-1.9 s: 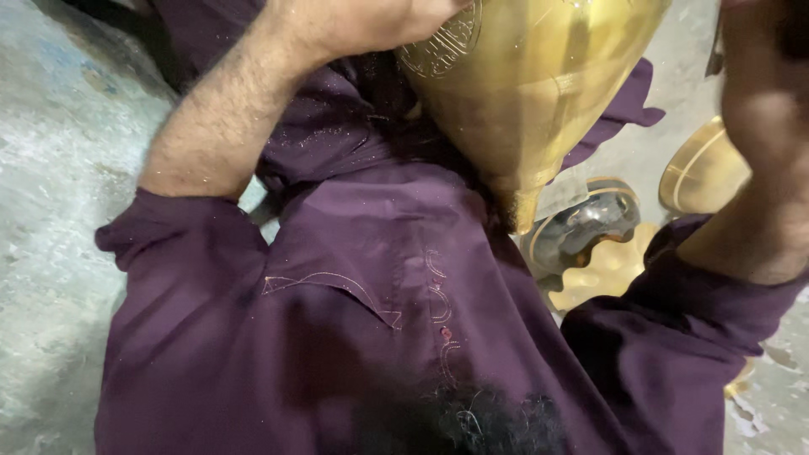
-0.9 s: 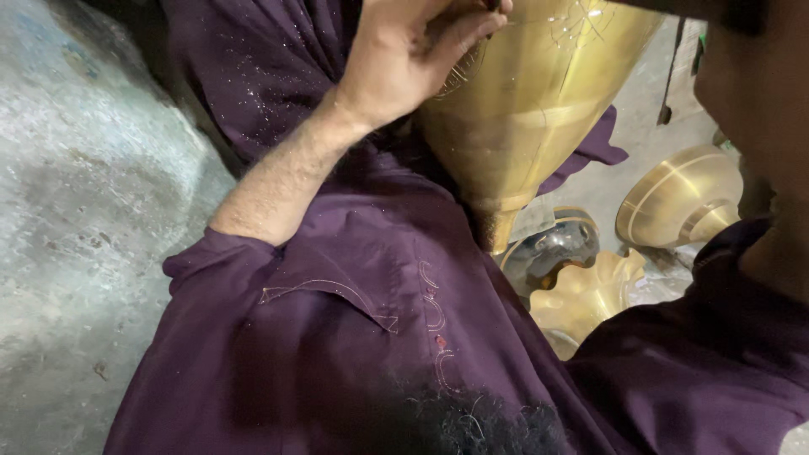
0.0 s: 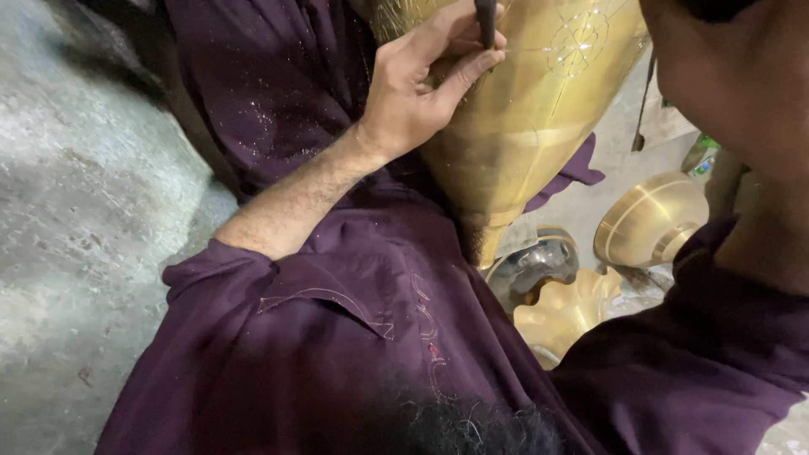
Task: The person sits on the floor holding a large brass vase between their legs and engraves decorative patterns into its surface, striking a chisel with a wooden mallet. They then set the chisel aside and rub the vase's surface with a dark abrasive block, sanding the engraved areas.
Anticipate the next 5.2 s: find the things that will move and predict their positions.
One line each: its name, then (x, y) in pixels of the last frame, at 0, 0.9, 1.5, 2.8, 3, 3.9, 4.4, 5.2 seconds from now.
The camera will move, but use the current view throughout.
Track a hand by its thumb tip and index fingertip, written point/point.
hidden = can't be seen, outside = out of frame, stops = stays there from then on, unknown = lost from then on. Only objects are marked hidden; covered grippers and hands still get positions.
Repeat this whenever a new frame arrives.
dark metal chisel: (487, 25) (487, 34) hidden hidden hidden (542, 86) (526, 105) (508, 150)
flat wooden mallet: (714, 8) outside (525, 7) (527, 36) (529, 28) (663, 125) (588, 128) (533, 203)
left hand: (492, 61)/(491, 4) (494, 72)/(488, 34) (491, 78)/(488, 43) (489, 88)/(481, 63) (484, 88)/(475, 70) (507, 100)/(560, 74) (501, 110)/(547, 94) (471, 112)/(528, 151)
right hand: (659, 53)/(667, 25) (673, 28)/outside (692, 21)/outside (703, 36)/(695, 4) (707, 33)/(702, 1) (612, 157)/(645, 144) (602, 186)/(645, 158) (538, 192)/(569, 191)

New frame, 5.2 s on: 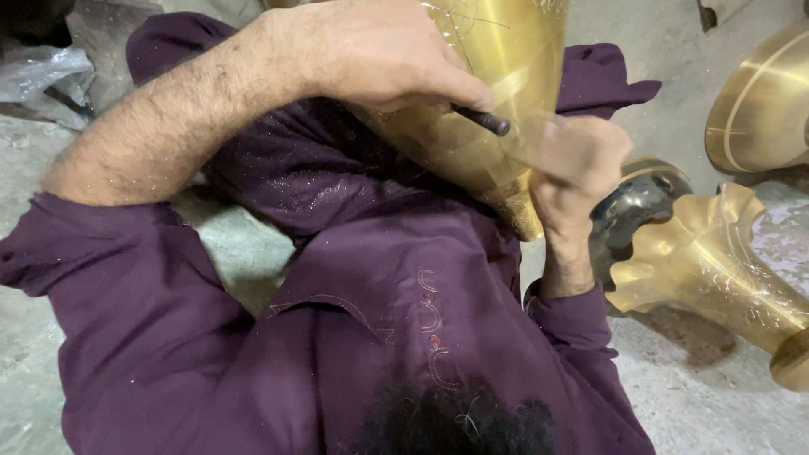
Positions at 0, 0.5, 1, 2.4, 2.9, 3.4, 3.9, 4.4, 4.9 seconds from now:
dark metal chisel: (478, 118) (469, 115) outside outside outside outside outside outside outside
flat wooden mallet: (554, 152) (533, 135) (624, 45) hidden hidden outside outside outside (562, 73)
left hand: (427, 100)/(497, 109) (428, 95)/(481, 99) outside outside outside outside outside outside outside
right hand: (557, 138)/(586, 123) (546, 119)/(570, 115) (557, 72)/(577, 62) unknown

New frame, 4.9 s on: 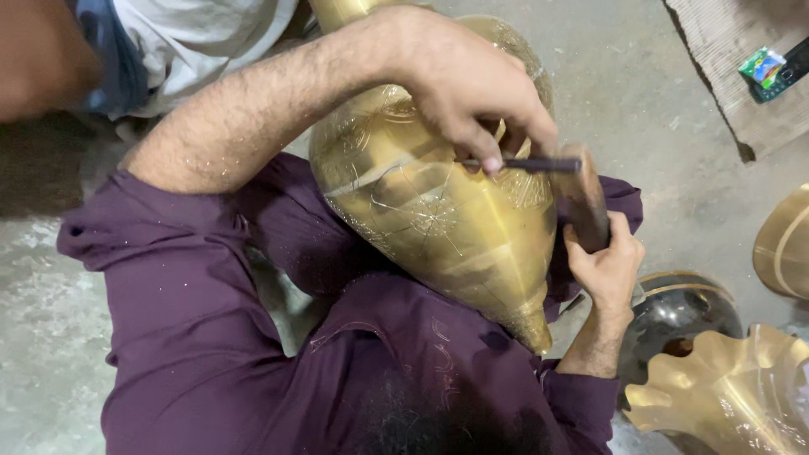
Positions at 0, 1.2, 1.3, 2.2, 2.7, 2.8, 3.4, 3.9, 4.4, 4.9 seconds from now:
dark metal chisel: (525, 164) (511, 181) (508, 182) (505, 174) (502, 175) (498, 174) (494, 169) (491, 164) (478, 162) (475, 161)
flat wooden mallet: (583, 200) (601, 212) (659, 227) (692, 235) (694, 220) (600, 198) (698, 208) (687, 188) (589, 166) (620, 167)
left hand: (488, 175)/(539, 168) (473, 192)/(534, 194) (473, 189)/(531, 191) (467, 185)/(524, 178) (468, 188)/(522, 180) (465, 187)/(520, 180) (465, 183)/(520, 170) (456, 178)/(509, 165) (449, 176)/(502, 160) (444, 173)/(495, 151)
right hand: (570, 225)/(595, 215) (594, 191)/(633, 188) (593, 190)/(634, 184) (600, 179)/(643, 172) (601, 179)/(641, 173) (596, 184)/(635, 174) (599, 176)/(637, 159) (607, 173)/(644, 153) (599, 164)/(634, 147) (621, 163)/(657, 137)

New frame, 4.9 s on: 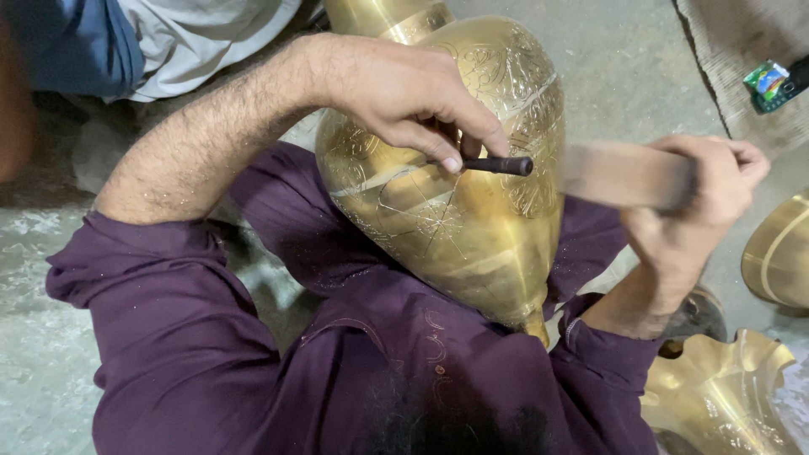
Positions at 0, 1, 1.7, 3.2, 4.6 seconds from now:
dark metal chisel: (488, 164) (474, 147) (460, 123) (325, 91) (535, 165)
flat wooden mallet: (628, 176) (748, 152) (714, 49) hidden (701, 194)
left hand: (456, 175)/(509, 156) (449, 164)/(495, 138) (438, 149)/(475, 101) (364, 98)/(347, 53) (498, 176)/(551, 172)
right hand: (629, 171)/(667, 147) (635, 153)/(671, 129) (636, 106)/(665, 81) unknown

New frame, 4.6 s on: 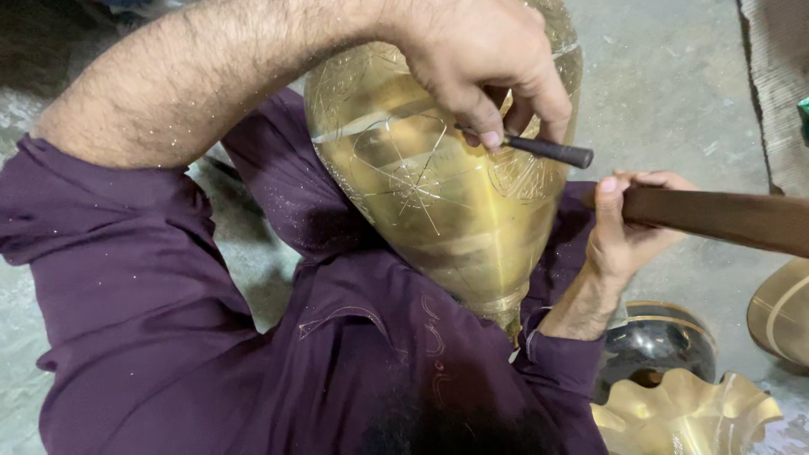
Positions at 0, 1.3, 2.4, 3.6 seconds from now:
dark metal chisel: (533, 147) (533, 131) (514, 82) (537, 122)
flat wooden mallet: (714, 216) (714, 205) (664, 93) (716, 185)
left hand: (490, 152)/(550, 157) (494, 142)/(543, 141) (483, 106)/(532, 71) (499, 131)/(551, 126)
right hand: (604, 171)/(642, 168) (602, 168)/(645, 168) (651, 142)/(692, 131) (615, 170)/(659, 167)

